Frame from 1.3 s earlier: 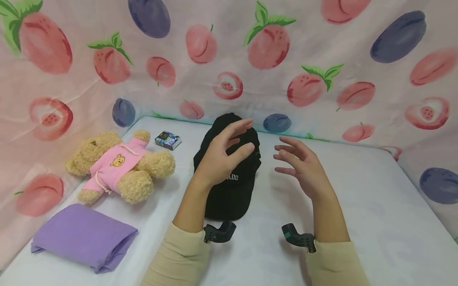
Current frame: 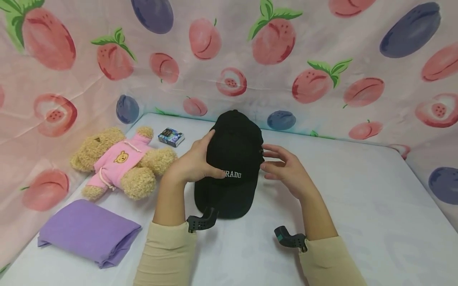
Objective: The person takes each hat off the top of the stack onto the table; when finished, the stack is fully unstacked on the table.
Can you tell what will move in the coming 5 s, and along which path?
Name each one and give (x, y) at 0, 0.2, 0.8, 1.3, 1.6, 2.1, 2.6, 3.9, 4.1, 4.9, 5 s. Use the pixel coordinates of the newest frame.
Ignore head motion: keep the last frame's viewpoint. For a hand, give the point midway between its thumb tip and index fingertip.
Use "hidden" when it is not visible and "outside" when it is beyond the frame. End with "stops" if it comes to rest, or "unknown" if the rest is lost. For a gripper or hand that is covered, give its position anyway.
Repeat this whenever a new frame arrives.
black COLORADO cap: (229, 169) (229, 169) (227, 170) (227, 170) (228, 169) (229, 163) (232, 160) (246, 155) (249, 153) (263, 151) (265, 151)
left hand: (221, 151) (216, 157) (214, 162) (214, 163) (213, 162) (214, 157) (216, 152) (229, 146) (231, 145) (242, 142) (244, 142)
right hand: (263, 155) (261, 157) (255, 163) (255, 162) (254, 161) (257, 157) (261, 153) (278, 143) (281, 142) (294, 138) (295, 138)

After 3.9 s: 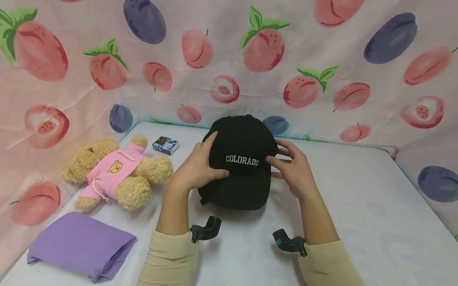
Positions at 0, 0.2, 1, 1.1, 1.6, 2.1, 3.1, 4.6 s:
black COLORADO cap: (240, 160) (243, 158) (256, 155) (257, 155) (266, 154) (273, 155) (287, 158) (307, 162)
left hand: (224, 151) (226, 150) (236, 147) (238, 147) (247, 147) (253, 148) (266, 151) (288, 153)
right hand: (271, 147) (274, 146) (287, 142) (288, 141) (297, 141) (304, 140) (317, 145) (337, 150)

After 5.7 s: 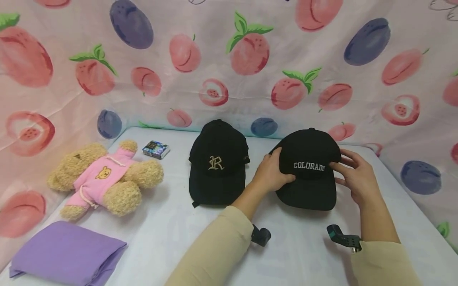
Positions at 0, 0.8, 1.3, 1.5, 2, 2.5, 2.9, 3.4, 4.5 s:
black COLORADO cap: (307, 167) (315, 172) (325, 173) (329, 175) (333, 175) (337, 175) (335, 173) stops
left hand: (288, 160) (296, 166) (307, 167) (311, 169) (314, 169) (317, 170) (318, 170) (318, 171) (308, 174)
right hand: (334, 154) (340, 159) (351, 162) (356, 163) (359, 163) (360, 166) (358, 165) (351, 168) (348, 166)

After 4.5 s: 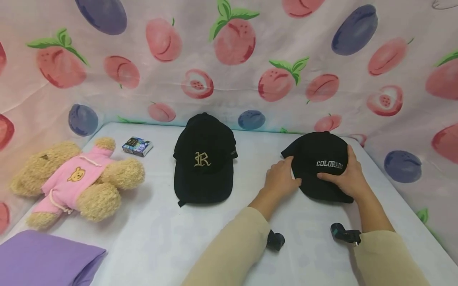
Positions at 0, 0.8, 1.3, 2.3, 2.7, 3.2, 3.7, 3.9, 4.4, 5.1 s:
black COLORADO cap: (322, 164) (325, 164) (327, 163) (331, 159) (334, 159) (336, 158) (338, 157) (339, 157) (342, 155) (344, 153)
left hand: (296, 167) (286, 169) (281, 168) (266, 167) (258, 170) (250, 171) (239, 168) (237, 168) (223, 164) (198, 156)
right hand: (335, 158) (337, 157) (340, 156) (345, 153) (348, 153) (350, 153) (354, 152) unknown

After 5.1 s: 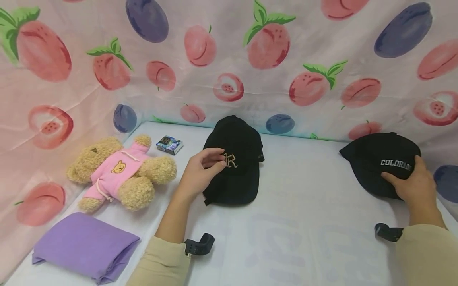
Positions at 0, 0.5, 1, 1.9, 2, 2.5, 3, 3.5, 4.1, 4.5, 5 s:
left hand: (226, 157) (213, 154) (208, 163) (209, 167) stops
right hand: (405, 165) (406, 165) (404, 165) (405, 165) (407, 164) (405, 162) (396, 158) (383, 156) (362, 151) (343, 150) (321, 146)

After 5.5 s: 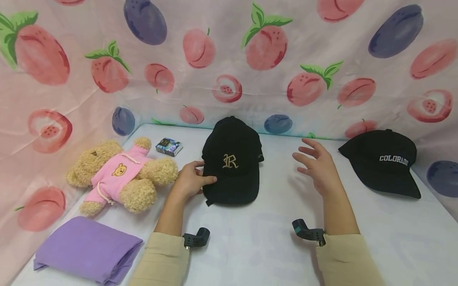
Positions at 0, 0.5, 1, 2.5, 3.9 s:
right hand: (299, 144) (284, 148) (265, 155) (259, 164) (264, 158)

